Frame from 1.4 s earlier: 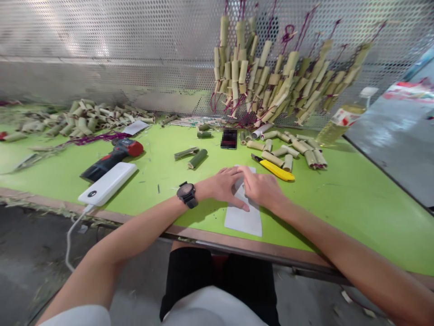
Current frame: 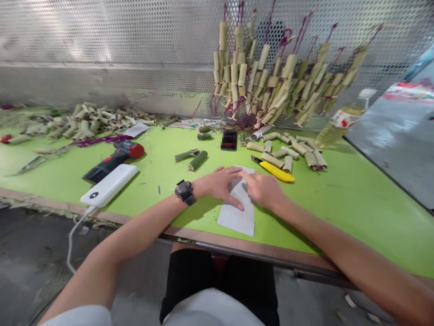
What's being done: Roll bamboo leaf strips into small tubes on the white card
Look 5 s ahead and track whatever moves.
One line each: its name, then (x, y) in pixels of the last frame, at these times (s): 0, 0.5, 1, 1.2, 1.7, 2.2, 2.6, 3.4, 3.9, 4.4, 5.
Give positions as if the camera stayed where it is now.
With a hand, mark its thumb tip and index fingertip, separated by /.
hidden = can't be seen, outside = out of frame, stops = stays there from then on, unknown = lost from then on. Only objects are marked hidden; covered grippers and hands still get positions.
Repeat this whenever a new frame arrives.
white card: (239, 202) (239, 199) (245, 201) (247, 204) (248, 202) (247, 204) (246, 205) (243, 206) (244, 203) (242, 202) (239, 198)
left hand: (244, 210)/(246, 174) (245, 208)/(246, 173) (251, 211)/(249, 173) (252, 212)/(251, 175) (254, 212)/(251, 174) (253, 212)/(251, 173) (252, 213)/(250, 174) (251, 213)/(249, 173) (251, 213)/(249, 174) (248, 211)/(248, 172) (244, 204)/(244, 170)
right hand: (248, 181)/(241, 176) (245, 183)/(237, 178) (248, 178)/(242, 171) (243, 179)/(240, 175) (247, 176)/(242, 171) (250, 173)/(246, 166) (250, 173)/(245, 167) (251, 174)/(245, 167) (250, 176)/(242, 168) (254, 173)/(248, 166) (251, 175)/(244, 169)

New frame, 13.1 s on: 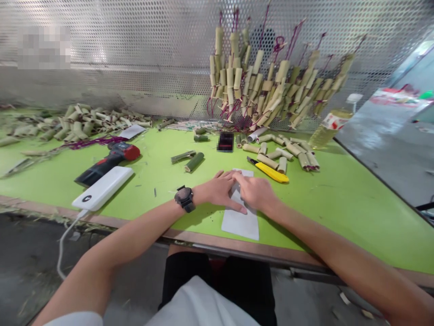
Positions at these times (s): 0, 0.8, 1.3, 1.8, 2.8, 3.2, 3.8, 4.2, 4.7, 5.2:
right hand: (243, 180)/(237, 174) (243, 178)/(237, 171) (239, 180)/(234, 175) (243, 172)/(241, 174) (241, 177)/(235, 172) (241, 170)/(240, 167) (241, 170)/(242, 172) (243, 169)/(243, 168) (240, 170)/(241, 174) (239, 173)/(241, 178)

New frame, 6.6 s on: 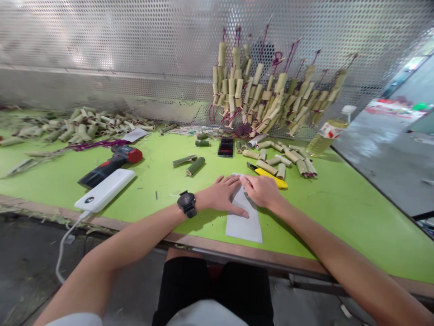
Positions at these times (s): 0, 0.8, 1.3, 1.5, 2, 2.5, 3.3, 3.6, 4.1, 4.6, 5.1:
rolled bamboo leaf tube: hidden hidden hidden hidden hidden hidden (248, 189) (245, 191) (247, 198) (246, 191) (246, 191)

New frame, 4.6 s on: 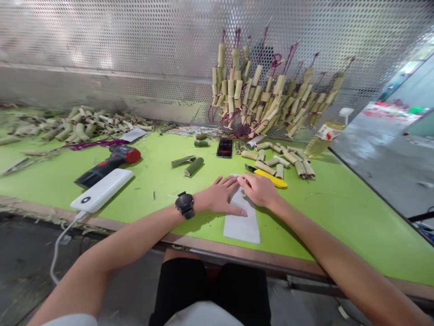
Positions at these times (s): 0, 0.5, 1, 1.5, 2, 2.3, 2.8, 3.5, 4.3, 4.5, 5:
left hand: (249, 216)/(246, 179) (249, 215)/(245, 179) (248, 216)/(244, 179) (249, 215)/(245, 179) (249, 215)/(244, 180) (249, 216)/(244, 180) (249, 213)/(244, 182) (248, 216)/(243, 179) (248, 217)/(244, 181) (248, 216)/(246, 180) (248, 198)/(247, 190)
right hand: (239, 179)/(242, 186) (239, 177)/(242, 183) (245, 172)/(242, 179) (239, 179)/(241, 186) (239, 177)/(241, 182) (240, 175)/(243, 180) (236, 182)/(239, 186) (241, 171)/(245, 177) (238, 177)/(239, 181) (246, 169)/(245, 175) (249, 164)/(242, 181)

